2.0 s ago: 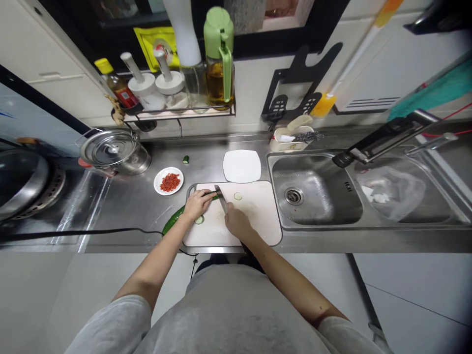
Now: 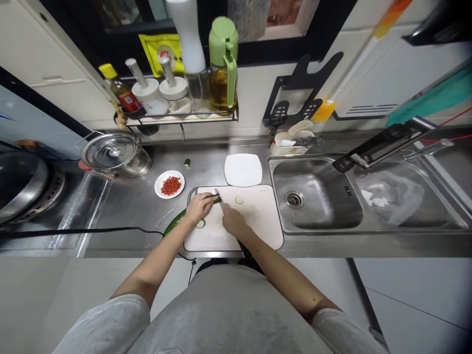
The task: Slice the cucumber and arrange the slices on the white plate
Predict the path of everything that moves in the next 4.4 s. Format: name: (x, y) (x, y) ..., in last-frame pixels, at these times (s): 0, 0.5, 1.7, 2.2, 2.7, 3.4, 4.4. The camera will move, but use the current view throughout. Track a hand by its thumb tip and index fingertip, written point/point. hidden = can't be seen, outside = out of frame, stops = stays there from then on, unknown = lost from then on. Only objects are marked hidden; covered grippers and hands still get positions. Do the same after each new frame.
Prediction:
black-handled cleaver: (222, 205) (221, 204) (239, 224) (253, 228) stops
thin cucumber slice: (239, 200) (239, 200) (239, 200) (239, 200) (239, 200) (241, 199) (266, 192)
left hand: (212, 202)/(218, 198) (212, 201)/(218, 198) (215, 198)/(216, 192) (237, 222)/(237, 216) (237, 223)/(237, 221) (241, 200)/(244, 200) (241, 221)/(239, 213)
right hand: (226, 217)/(223, 212) (227, 216)/(223, 211) (249, 232)/(246, 229) (261, 232)/(259, 228) (263, 232)/(258, 226) stops

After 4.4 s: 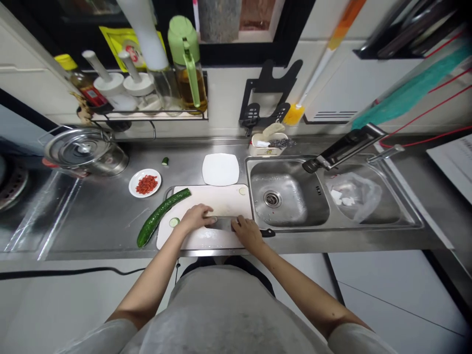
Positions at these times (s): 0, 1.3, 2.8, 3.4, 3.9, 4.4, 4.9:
black-handled cleaver: (229, 224) (221, 233) (200, 233) (201, 235) (213, 248) (241, 230) (238, 219)
thin cucumber slice: (212, 220) (204, 215) stops
left hand: (214, 218)/(214, 210) (201, 214)/(201, 214) (198, 216)/(200, 211) (198, 216)/(200, 211) (197, 217)/(200, 212) (201, 216)/(201, 212) (202, 216)/(202, 212)
right hand: (237, 226)/(233, 222) (241, 234)/(239, 230) (224, 236)/(223, 235) (228, 241)/(223, 237) (243, 254)/(236, 248) (253, 223)/(254, 230) (246, 216)/(249, 220)

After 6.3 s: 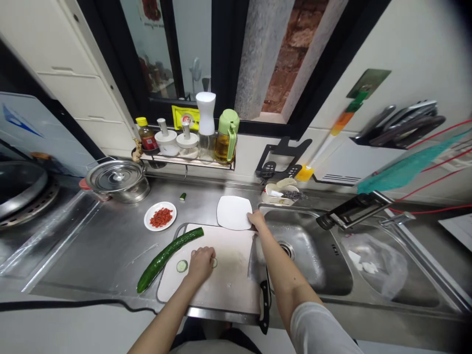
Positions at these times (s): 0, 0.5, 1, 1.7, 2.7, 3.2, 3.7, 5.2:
square white plate: (235, 212) (235, 216) (225, 262) (220, 268) stops
thin cucumber slice: (214, 263) (214, 261) (200, 267) (198, 272) (215, 274) (215, 264) (219, 264) (220, 251)
left hand: (209, 258)/(213, 258) (210, 258)/(212, 260) (199, 265)/(195, 266) (198, 269)/(194, 269) (216, 269)/(214, 266) (213, 259)/(211, 262) (218, 258)/(219, 261) (219, 246)/(221, 239)
right hand: (249, 213)/(252, 213) (247, 214)/(248, 220) (243, 260)/(245, 272) (239, 268)/(242, 269) (218, 269)/(216, 269) (219, 265)/(219, 266) (221, 261)/(220, 260) (225, 253)/(224, 258)

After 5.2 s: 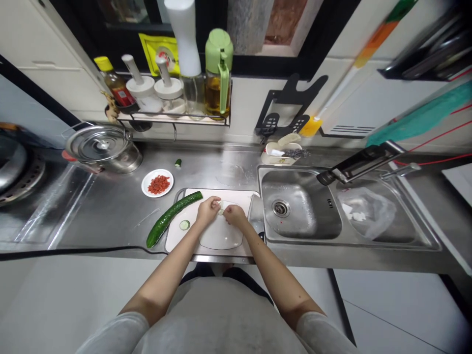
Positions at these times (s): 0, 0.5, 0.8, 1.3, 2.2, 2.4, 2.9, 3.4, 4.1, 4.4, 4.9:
left hand: (219, 207)/(221, 200) (217, 205)/(221, 199) (217, 205)/(219, 200) (218, 206)/(219, 201) (220, 207)/(219, 202) (220, 207)/(219, 202) (219, 208)/(217, 202) (219, 211)/(215, 207) (185, 224)/(184, 220) stops
right hand: (226, 212)/(225, 217) (226, 207)/(224, 212) (225, 207)/(225, 209) (223, 210)/(225, 210) (225, 212)/(225, 210) (225, 212)/(225, 210) (226, 206)/(226, 206) (223, 206)/(225, 207) (244, 212)/(245, 215) (244, 216)/(244, 218) (236, 220)/(237, 224)

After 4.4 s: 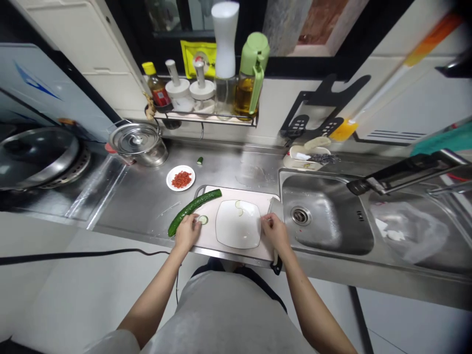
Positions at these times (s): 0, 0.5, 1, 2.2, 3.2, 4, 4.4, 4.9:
thin cucumber slice: (202, 219) (203, 220) (203, 218) (204, 220) (229, 217) (237, 211) (238, 206) (239, 205)
left hand: (199, 222)/(198, 216) (202, 221)/(200, 216) (202, 222)/(202, 215) (200, 221)/(203, 221) (225, 214)/(227, 210) (239, 213)/(236, 209) (237, 210)/(236, 207) (237, 209)/(236, 207)
right hand: (263, 218)/(263, 221) (254, 221)/(255, 225) (250, 222)/(249, 227) (241, 225)/(241, 230) (232, 216)/(232, 217) (244, 211)/(244, 213) (243, 206)/(244, 206) (243, 205)/(244, 204)

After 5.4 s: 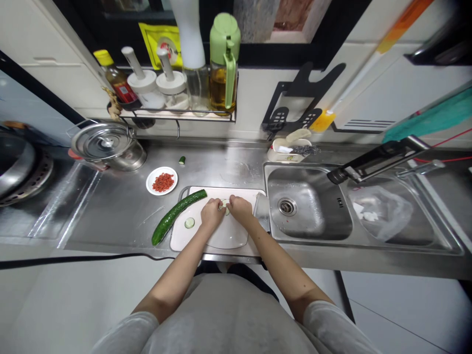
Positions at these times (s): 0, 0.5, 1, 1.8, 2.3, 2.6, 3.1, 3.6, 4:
left hand: (223, 207)/(222, 206) (223, 207)/(221, 206) (223, 206)/(220, 205) (224, 206)/(221, 206) (223, 205)/(221, 206) (212, 207)/(212, 208) (184, 226)/(184, 224) (188, 224)/(187, 216) (188, 224)/(188, 217)
right hand: (229, 203)/(231, 202) (229, 203)/(231, 201) (230, 202)/(233, 201) (233, 204)/(237, 203) (237, 201)/(239, 201) (243, 200)/(244, 202) (248, 216)/(248, 219) (245, 221)/(245, 224) (244, 222)/(244, 226)

